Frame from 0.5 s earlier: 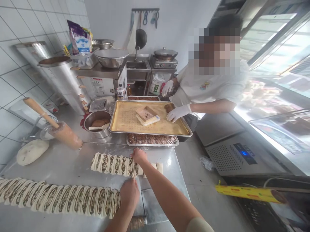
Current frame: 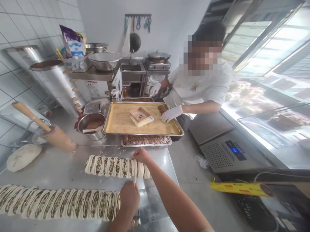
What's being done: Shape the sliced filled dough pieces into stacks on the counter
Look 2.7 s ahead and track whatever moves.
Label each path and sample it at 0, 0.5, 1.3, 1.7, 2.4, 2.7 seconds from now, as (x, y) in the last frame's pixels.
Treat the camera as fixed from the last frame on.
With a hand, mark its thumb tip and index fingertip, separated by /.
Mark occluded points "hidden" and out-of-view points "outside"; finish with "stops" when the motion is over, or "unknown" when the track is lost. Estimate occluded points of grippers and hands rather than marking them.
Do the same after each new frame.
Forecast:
thin wooden stick: (134, 169) (136, 169) (144, 171) (147, 173) (151, 173) (151, 172)
left hand: (134, 184)/(134, 188) (138, 185)/(136, 189) (145, 187)/(144, 189) (150, 189)/(148, 190) (152, 186)/(152, 191) (152, 185)/(154, 191)
right hand: (133, 155)/(136, 157) (134, 152)/(136, 152) (144, 153)/(147, 155) (147, 158)/(150, 159) (149, 156)/(152, 160) (150, 156)/(152, 158)

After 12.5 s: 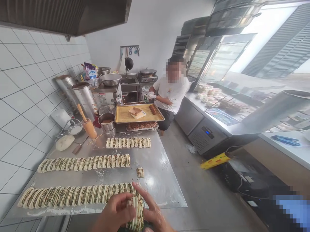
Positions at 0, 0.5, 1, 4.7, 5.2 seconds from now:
striped filled dough piece: (136, 211) (133, 172) stops
striped filled dough piece: (132, 189) (132, 189) hidden (129, 173) (129, 173)
striped filled dough piece: hidden hidden hidden (128, 202) (120, 174)
left hand: (132, 203)/(133, 195) (136, 170)/(133, 169) (137, 172)/(137, 167) unknown

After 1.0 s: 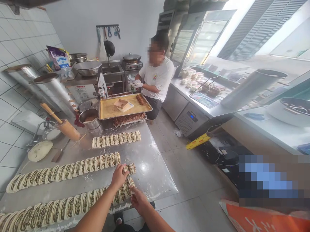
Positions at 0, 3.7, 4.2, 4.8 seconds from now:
striped filled dough piece: hidden outside (105, 183) (111, 173)
striped filled dough piece: hidden hidden (115, 198) (117, 191)

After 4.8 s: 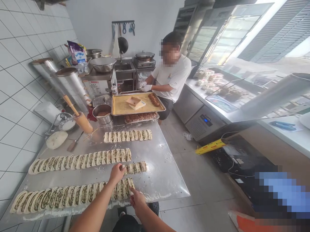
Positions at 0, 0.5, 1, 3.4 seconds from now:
striped filled dough piece: (131, 187) (131, 191) (130, 214) (117, 169)
left hand: (126, 167)/(123, 165) (127, 189)/(133, 176) (132, 209)/(136, 205) (119, 207)/(131, 192)
right hand: (129, 182)/(133, 193) (135, 199)/(129, 195) outside outside

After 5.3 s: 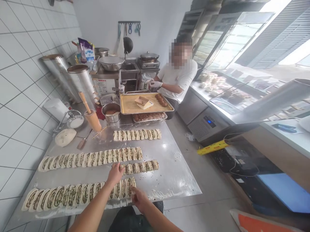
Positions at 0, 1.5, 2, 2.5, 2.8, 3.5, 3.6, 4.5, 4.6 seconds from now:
striped filled dough piece: (132, 187) outside (114, 171) stops
striped filled dough piece: (126, 188) (126, 188) (126, 188) (126, 187) (127, 193) (126, 212) (126, 212) (107, 171) (107, 170)
left hand: (123, 168)/(121, 164) outside (116, 170)/(113, 169) (114, 169)/(113, 167) (122, 196)/(129, 181) outside outside (108, 171)/(105, 169) (108, 170)/(106, 168)
right hand: (129, 185)/(134, 191) outside (125, 187)/(130, 194) (122, 186)/(126, 191) (129, 206)/(123, 204) outside outside (117, 188)/(122, 195) (116, 186)/(122, 195)

